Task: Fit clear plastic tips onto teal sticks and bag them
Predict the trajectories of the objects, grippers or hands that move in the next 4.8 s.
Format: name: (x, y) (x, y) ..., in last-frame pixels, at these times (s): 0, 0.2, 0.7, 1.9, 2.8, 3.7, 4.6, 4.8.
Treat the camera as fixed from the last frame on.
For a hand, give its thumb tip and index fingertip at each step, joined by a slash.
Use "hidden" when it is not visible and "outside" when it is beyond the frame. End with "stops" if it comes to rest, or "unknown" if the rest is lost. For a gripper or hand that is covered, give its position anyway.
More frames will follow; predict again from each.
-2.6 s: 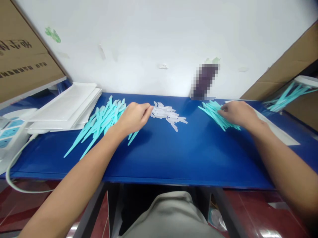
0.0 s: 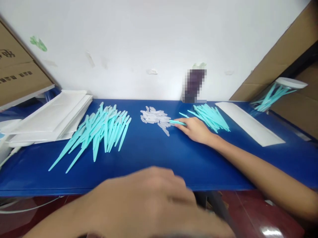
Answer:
pair of teal plastic sticks: (181, 123) (184, 124) (186, 132) (180, 146) (174, 135) stops
clear plastic tip: hidden hidden (176, 127) (167, 142) (160, 136) stops
left hand: outside (168, 129)/(163, 146) (154, 129)/(147, 137) (164, 142)/(161, 142) (158, 137)/(160, 136) stops
right hand: (176, 124)/(174, 124) (178, 125)/(178, 129) (184, 133)/(179, 128) (177, 144)/(169, 142) (178, 138)/(170, 135) (179, 135)/(170, 134) (180, 135)/(172, 134) (180, 136)/(170, 136)

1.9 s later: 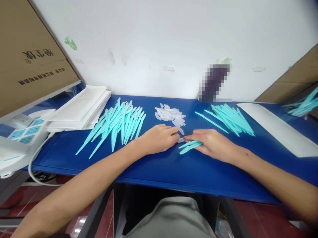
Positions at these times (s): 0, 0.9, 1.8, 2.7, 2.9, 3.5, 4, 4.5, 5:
pair of teal plastic sticks: (195, 145) (188, 134) (187, 131) (188, 131) (189, 132) (186, 133) (185, 136) (183, 139) (180, 140)
clear plastic tip: (181, 140) (174, 134) (174, 133) (174, 133) (173, 133) (174, 134) (172, 135) hidden hidden
left hand: (177, 140)/(174, 139) (172, 134)/(173, 133) (170, 133)/(174, 133) (170, 132)/(173, 133) (170, 133)/(173, 133) (171, 133)/(175, 133) (171, 135)/(174, 136) (170, 136)/(173, 138) (173, 137)/(175, 141)
right hand: (191, 143)/(183, 140) (193, 136)/(184, 133) (194, 133)/(184, 132) (196, 134)/(186, 132) (195, 135)/(185, 134) (196, 134)/(184, 133) (193, 137)/(184, 134) (192, 142)/(186, 139) (185, 142)/(181, 139)

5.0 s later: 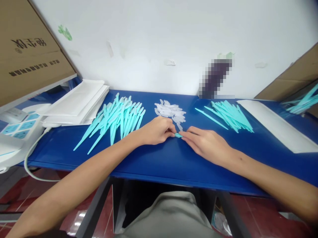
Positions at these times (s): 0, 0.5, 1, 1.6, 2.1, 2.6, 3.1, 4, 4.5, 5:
pair of teal plastic sticks: (180, 136) (181, 133) (150, 137) (138, 149) stops
pair of teal plastic sticks: hidden hidden hidden (202, 116) (199, 118) (196, 120) (197, 119) (196, 123) stops
clear plastic tip: hidden hidden hidden hidden hidden hidden (175, 134) (173, 128) stops
left hand: (173, 133)/(175, 137) (183, 136)/(183, 127) (148, 121)/(143, 122) (148, 104)/(138, 115) (173, 127)/(171, 128) (177, 135)/(182, 130) (174, 133)/(179, 135) (171, 128)/(175, 128) (172, 128)/(171, 129) (170, 127)/(169, 126)
right hand: (185, 138)/(180, 135) (184, 136)/(177, 133) (205, 117)/(204, 116) (204, 120)/(198, 115) (202, 120)/(195, 117) (200, 122)/(193, 120) (200, 121)/(193, 119) (194, 123)/(196, 122) (192, 128)/(193, 125) (194, 128)/(191, 125)

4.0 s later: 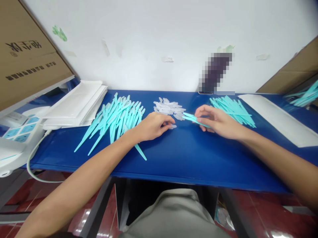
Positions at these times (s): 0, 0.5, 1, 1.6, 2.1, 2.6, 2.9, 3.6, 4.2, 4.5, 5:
pair of teal plastic sticks: (196, 120) (194, 122) (195, 122) (193, 124) (192, 126) (192, 128) (192, 128) (190, 128) (188, 126) stops
left hand: (171, 126)/(175, 126) (172, 126)/(171, 127) (170, 125)/(169, 124) (172, 126)/(169, 126) (171, 127)/(171, 127) (172, 128)/(175, 131) (173, 128)/(175, 132) (173, 128)/(177, 129) (173, 127)/(182, 124) (173, 127)/(180, 128) (176, 128)/(179, 127)
right hand: (194, 120)/(196, 119) (192, 126)/(193, 123) (194, 125)/(191, 122) (195, 126)/(189, 125) (195, 127)/(188, 126) (193, 129)/(187, 128) (192, 130)/(188, 127) (191, 129)/(191, 130) (194, 126)/(190, 126) (188, 128)/(184, 128) (190, 129)/(186, 128)

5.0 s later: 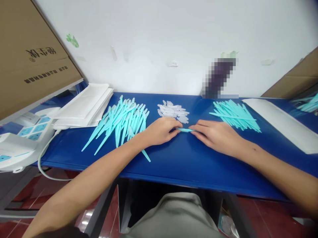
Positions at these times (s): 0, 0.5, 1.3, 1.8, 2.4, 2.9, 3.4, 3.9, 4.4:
pair of teal plastic sticks: (143, 151) (143, 151) (143, 151) (143, 151) (137, 145) hidden hidden hidden hidden
pair of teal plastic sticks: (190, 130) (195, 141) hidden hidden hidden hidden hidden hidden hidden
left hand: (180, 130)/(182, 129) (188, 124)/(181, 131) (134, 104)/(128, 108) (130, 113)/(125, 124) (141, 161)/(144, 150) (132, 146)/(129, 134) (145, 132)/(147, 123) (162, 125)/(161, 127) (178, 120)/(178, 119)
right hand: (194, 132)/(190, 131) (186, 138)/(183, 135) (223, 107)/(221, 106) (222, 116)/(221, 116) (224, 110)/(225, 114) (221, 116)/(228, 120) (220, 120)/(224, 124) (202, 124)/(204, 128) (204, 122)/(206, 126)

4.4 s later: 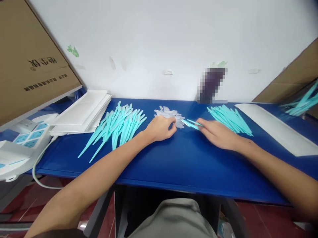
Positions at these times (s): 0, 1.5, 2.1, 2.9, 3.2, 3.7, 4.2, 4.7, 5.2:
pair of teal plastic sticks: (194, 124) (191, 128) (188, 132) (187, 133) (187, 133) (187, 133) (184, 133) (183, 133) (188, 131)
left hand: (173, 125)/(174, 124) (178, 134)/(178, 133) (178, 134)/(179, 134) (179, 135)/(180, 134) (177, 133)/(179, 135) (176, 133)/(178, 133) (178, 134)/(177, 136) (179, 133)/(178, 136) (184, 131)/(181, 131)
right hand: (198, 127)/(200, 131) (195, 129)/(193, 131) (192, 134)/(184, 129) (195, 134)/(185, 132) (195, 135)/(185, 133) (194, 134)/(187, 132) (189, 135)/(185, 134) (186, 134)/(186, 135) (188, 131)/(185, 133)

